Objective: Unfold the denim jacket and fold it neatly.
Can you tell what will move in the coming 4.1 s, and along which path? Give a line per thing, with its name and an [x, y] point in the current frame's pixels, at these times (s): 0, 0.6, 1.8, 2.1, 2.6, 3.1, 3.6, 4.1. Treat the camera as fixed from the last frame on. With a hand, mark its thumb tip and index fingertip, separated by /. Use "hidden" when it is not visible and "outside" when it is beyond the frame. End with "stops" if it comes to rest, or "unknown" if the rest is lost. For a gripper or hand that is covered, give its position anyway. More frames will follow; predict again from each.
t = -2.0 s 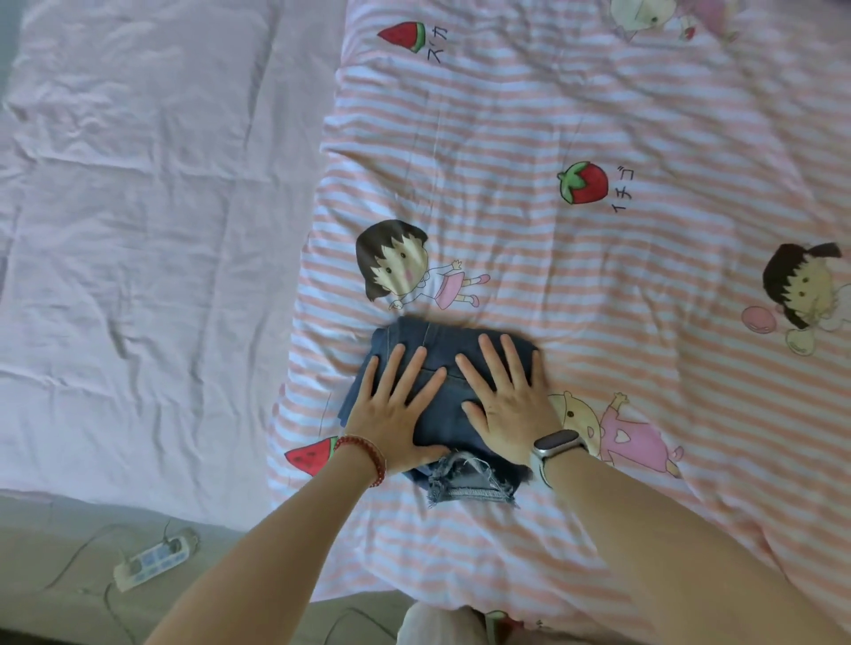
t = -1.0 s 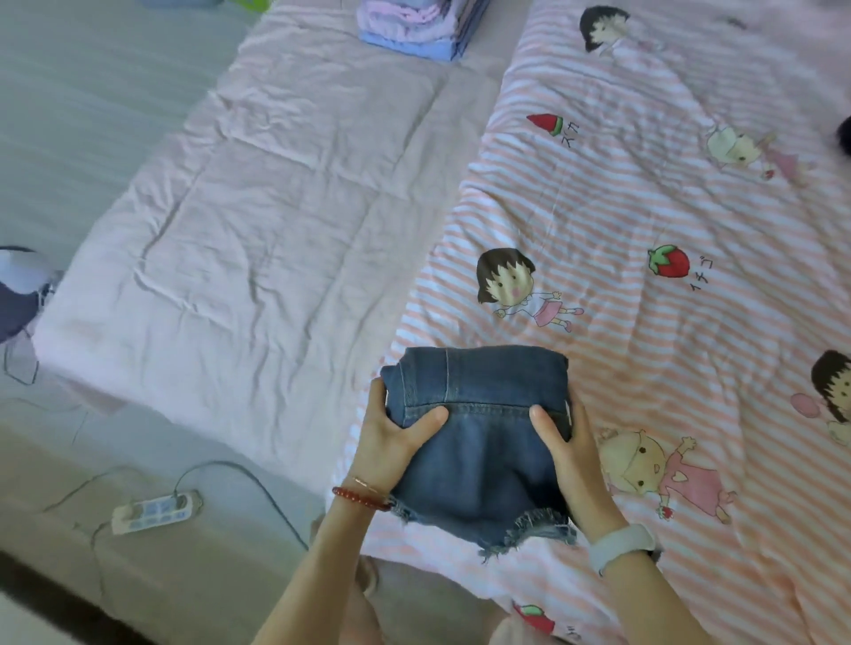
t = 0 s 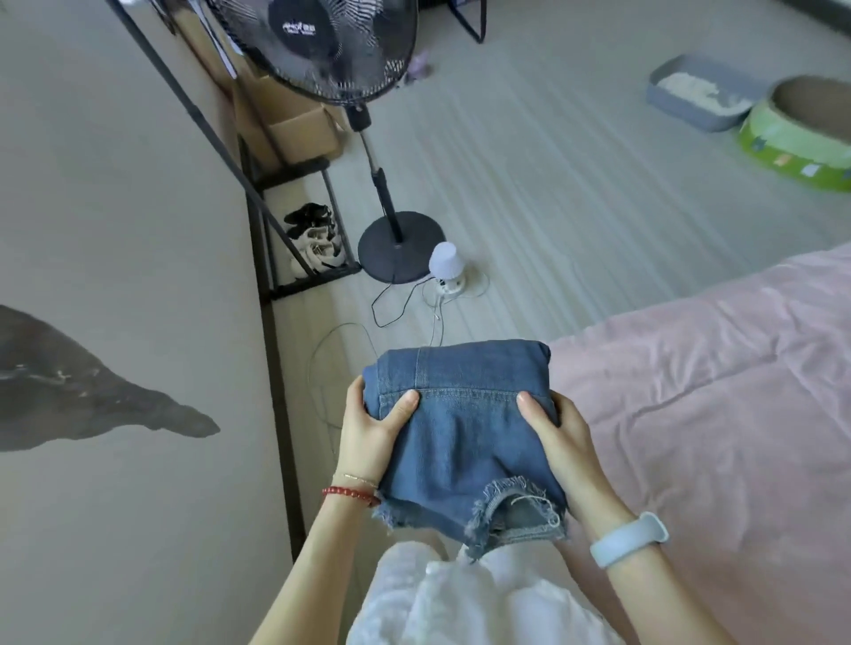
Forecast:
folded blue denim garment: [463, 442] [424, 175] outside outside outside stops
left hand: [414, 391]/[382, 368] [405, 136]/[392, 134] outside outside outside outside outside outside
right hand: [518, 394]/[523, 390] [472, 160]/[470, 166] outside outside outside outside outside outside

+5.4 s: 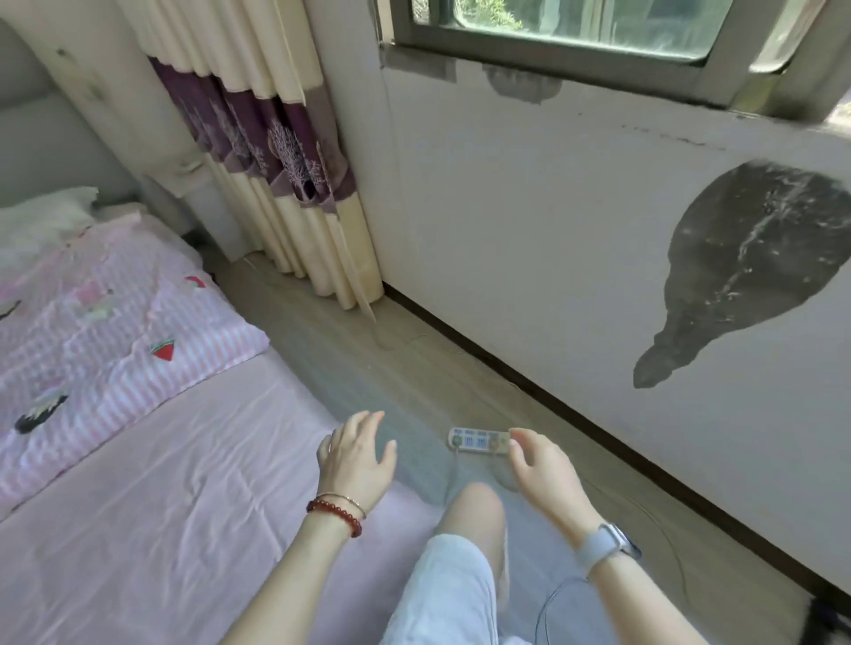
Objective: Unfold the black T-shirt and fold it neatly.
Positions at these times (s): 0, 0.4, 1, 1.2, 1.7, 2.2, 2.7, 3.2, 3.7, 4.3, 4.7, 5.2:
black collared T-shirt: outside outside outside outside outside outside outside outside [31, 270] [19, 267] outside outside
left hand: [395, 436]/[381, 409] [330, 300]/[323, 284] [149, 224]/[139, 223] [99, 221]/[85, 223] outside outside outside outside [31, 279]/[47, 275] outside/[5, 285] outside outside
right hand: [511, 438]/[508, 427] [394, 294]/[393, 291] [192, 197]/[196, 206] [139, 186]/[141, 193] outside outside outside [18, 281]/[28, 289] [36, 250]/[19, 257] [3, 253]/[4, 238] outside outside

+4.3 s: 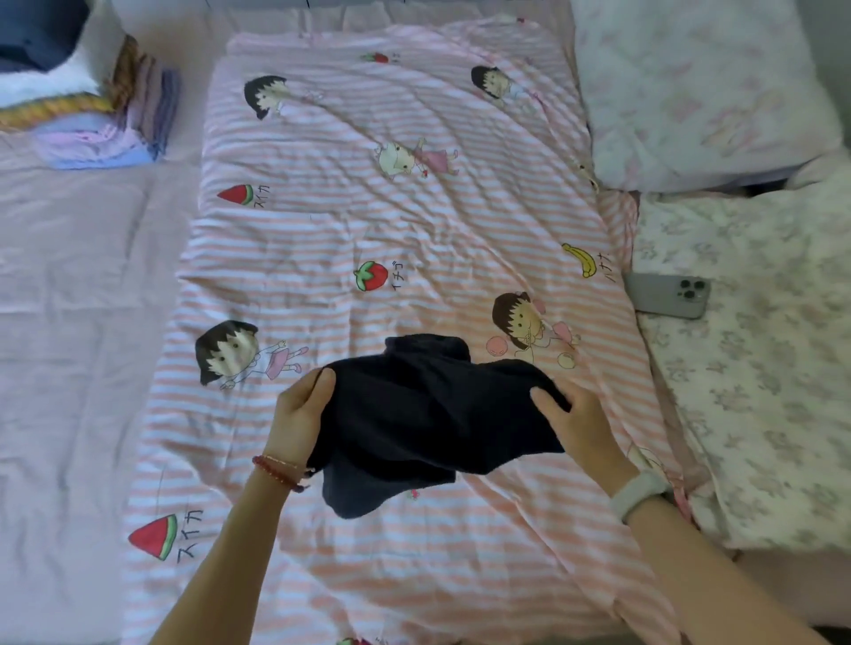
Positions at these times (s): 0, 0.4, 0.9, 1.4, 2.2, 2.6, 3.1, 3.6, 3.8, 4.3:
black collared T-shirt: [425, 415] [463, 244] [462, 349] [443, 348] [436, 392] outside outside [335, 513] [371, 376] [390, 371]
left hand: [338, 367]/[348, 391] [298, 207]/[317, 220] [319, 277]/[277, 281] [428, 395]/[433, 349] [303, 330]/[305, 329] outside outside [102, 273]/[127, 234] [233, 205]/[208, 169] [317, 440]/[311, 462]
right hand: [531, 388]/[555, 411] [663, 179]/[664, 187] [652, 233]/[678, 197] [542, 348]/[527, 300] [571, 357]/[561, 355] [703, 553]/[684, 569] unknown

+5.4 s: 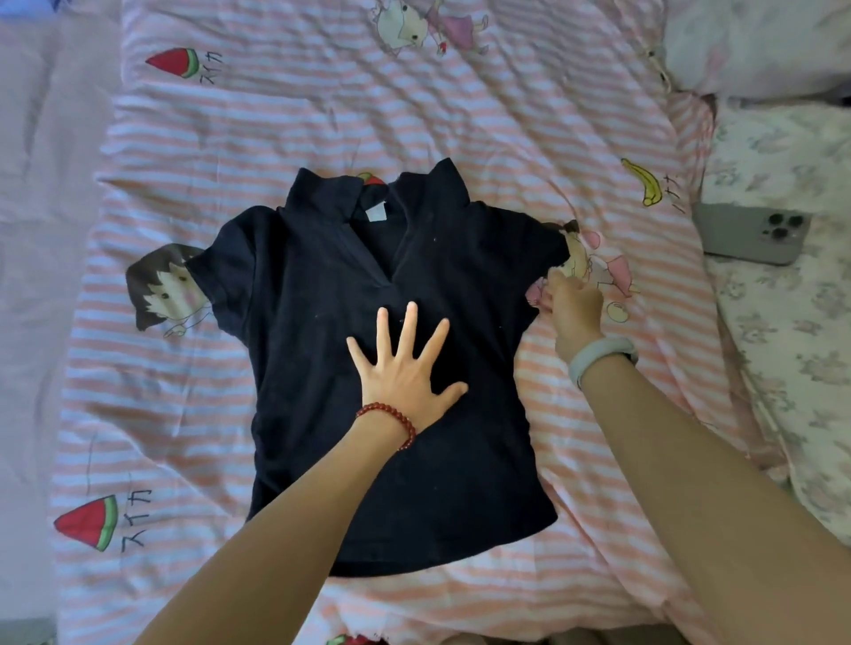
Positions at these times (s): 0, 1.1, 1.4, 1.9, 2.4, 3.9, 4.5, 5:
black collared T-shirt: [396, 372] [390, 379] [369, 385] [368, 380] [377, 377] [387, 455] [386, 464] [398, 456]
left hand: [465, 378]/[442, 314] [329, 333]/[319, 316] [226, 302]/[229, 313] [337, 292]/[327, 256] [324, 284]/[328, 274] [271, 546]/[309, 519] [348, 438]/[340, 386] [382, 476]/[373, 420]
right hand: [547, 273]/[537, 281] [435, 252]/[432, 236] [403, 330]/[429, 294] [402, 315]/[413, 283] [407, 284]/[417, 276] [503, 501]/[469, 449] [443, 429]/[443, 385] [484, 417]/[503, 404]

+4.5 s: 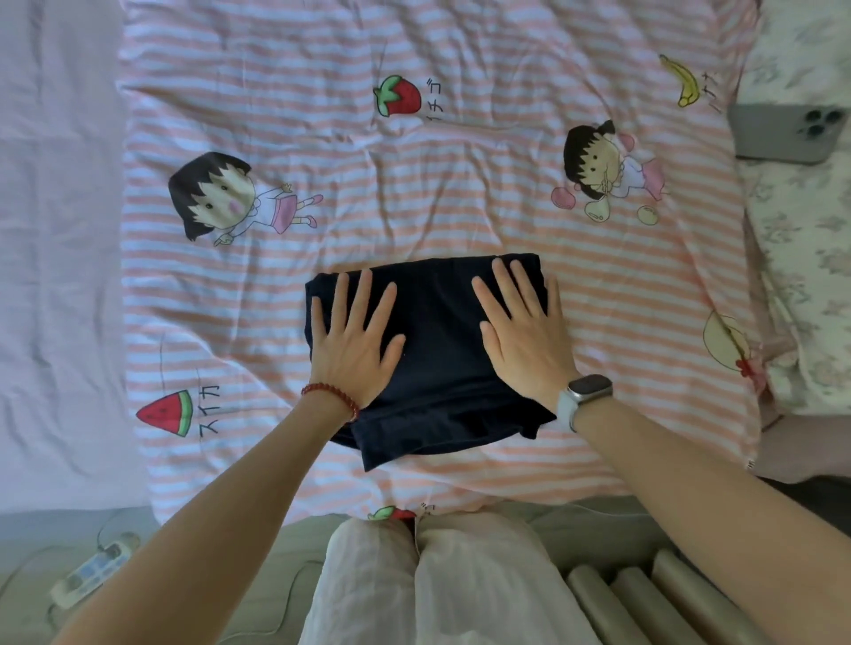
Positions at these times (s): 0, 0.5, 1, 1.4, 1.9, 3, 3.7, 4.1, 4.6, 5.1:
black collared T-shirt: [432, 356] [441, 352] [389, 361] [373, 369] [375, 374] [401, 348] outside outside outside outside
left hand: [397, 334]/[385, 289] [429, 367]/[417, 320] [321, 338]/[343, 334] [333, 358]/[306, 350] [328, 353]/[338, 355] [323, 352]/[316, 356] outside outside outside outside
right hand: [486, 323]/[482, 286] [522, 312]/[536, 304] [384, 347]/[385, 286] [399, 335]/[387, 314] [380, 288]/[387, 295] [461, 310]/[464, 291] outside outside outside outside

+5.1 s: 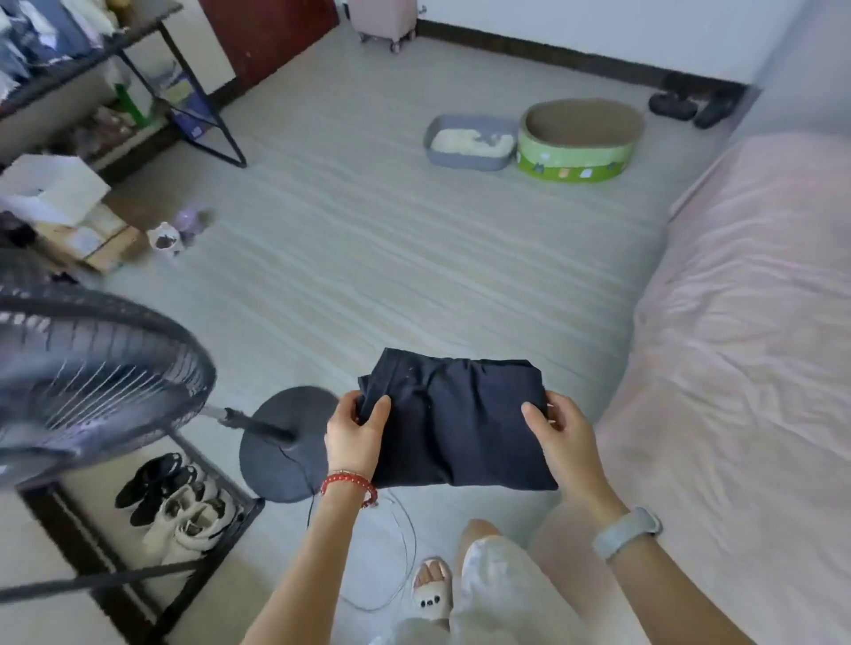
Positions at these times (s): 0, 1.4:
black collared T-shirt: [459, 420] outside
left hand: [384, 394]/[378, 402] outside
right hand: [525, 401]/[527, 392] outside

